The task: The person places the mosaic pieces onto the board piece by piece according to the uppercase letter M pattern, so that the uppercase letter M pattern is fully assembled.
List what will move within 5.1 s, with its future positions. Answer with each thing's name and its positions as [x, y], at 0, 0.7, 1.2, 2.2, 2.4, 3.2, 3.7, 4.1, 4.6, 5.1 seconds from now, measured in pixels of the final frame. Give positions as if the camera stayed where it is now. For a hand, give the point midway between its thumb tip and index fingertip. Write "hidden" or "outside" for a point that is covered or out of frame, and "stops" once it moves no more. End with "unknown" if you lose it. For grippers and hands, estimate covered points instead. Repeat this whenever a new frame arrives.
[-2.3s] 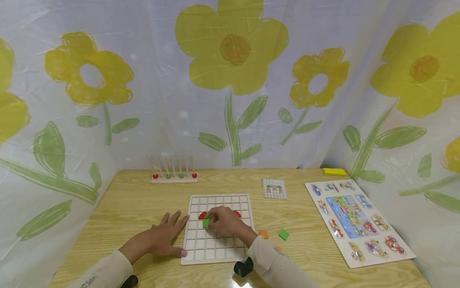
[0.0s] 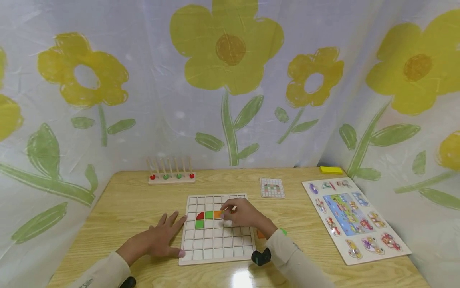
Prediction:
orange square mosaic tile: [260, 234] [260, 234] [260, 234] [261, 234] [261, 233] [261, 232] [260, 229] [256, 225] [247, 223] [233, 223]
right hand: [217, 212] [243, 213] [252, 223] [253, 232] [253, 232] [253, 232] [250, 229] [245, 226] [237, 224] [223, 225]

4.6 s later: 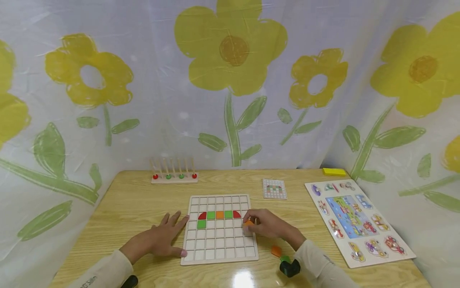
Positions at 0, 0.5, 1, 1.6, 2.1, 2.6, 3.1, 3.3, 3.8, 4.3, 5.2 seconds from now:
orange square mosaic tile: [249, 224] [235, 223] [224, 225] [212, 228] [206, 233] [202, 233] stops
right hand: [239, 225] [225, 225] [213, 227] [205, 226] [200, 233] [199, 233] [199, 233] [199, 234] [198, 233] [198, 234] [222, 217]

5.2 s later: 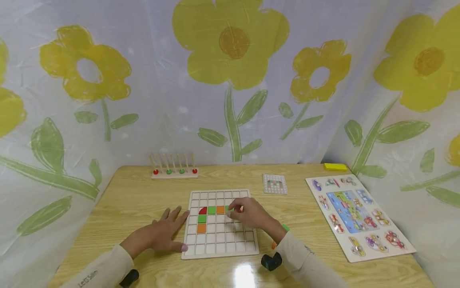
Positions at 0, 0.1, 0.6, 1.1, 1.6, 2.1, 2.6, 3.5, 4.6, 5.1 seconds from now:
green square mosaic tile: [285, 227] [285, 227] [285, 227] [285, 227] [285, 227] [284, 229] [284, 229] [283, 224] [259, 220] [250, 217]
right hand: [223, 212] [226, 212] [241, 207] [257, 206] [269, 216] [277, 227] [276, 227] [272, 222] [250, 221] [242, 217]

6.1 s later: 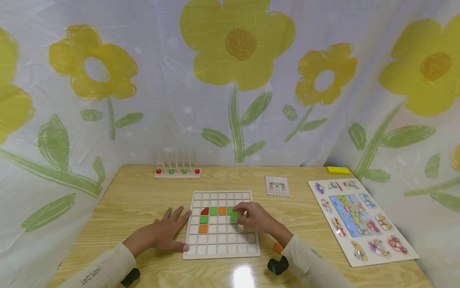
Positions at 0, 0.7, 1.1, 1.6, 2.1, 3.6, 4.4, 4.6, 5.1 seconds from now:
green square mosaic tile: [234, 215] [226, 218] [223, 219] stops
right hand: [228, 215] [222, 218] [219, 219] [218, 219] [217, 219] [259, 214] [281, 246] [282, 252] [282, 257]

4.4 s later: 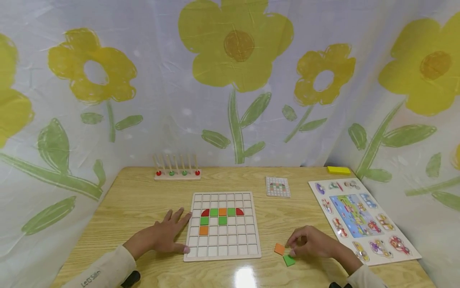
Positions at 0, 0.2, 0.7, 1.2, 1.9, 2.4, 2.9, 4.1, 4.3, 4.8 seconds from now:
green square mosaic tile: [289, 260] [289, 260] [289, 260] [290, 260] [290, 255] [283, 246] [272, 236] [246, 226] [245, 223] [242, 219]
right hand: [282, 247] [283, 253] [283, 259] [280, 258] [279, 254] [271, 244] [259, 235] [240, 224] [238, 223] [236, 218]

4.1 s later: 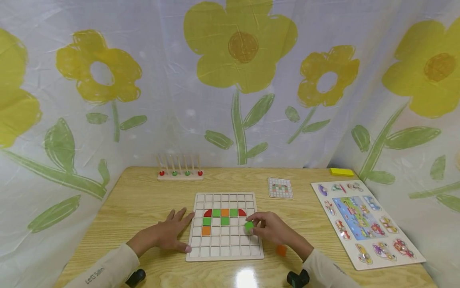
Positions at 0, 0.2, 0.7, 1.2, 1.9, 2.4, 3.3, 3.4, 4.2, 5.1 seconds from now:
right hand: [242, 225] [240, 224] [238, 219] [238, 220] [237, 220] [247, 215] [274, 240] [276, 243] [274, 247] [271, 249]

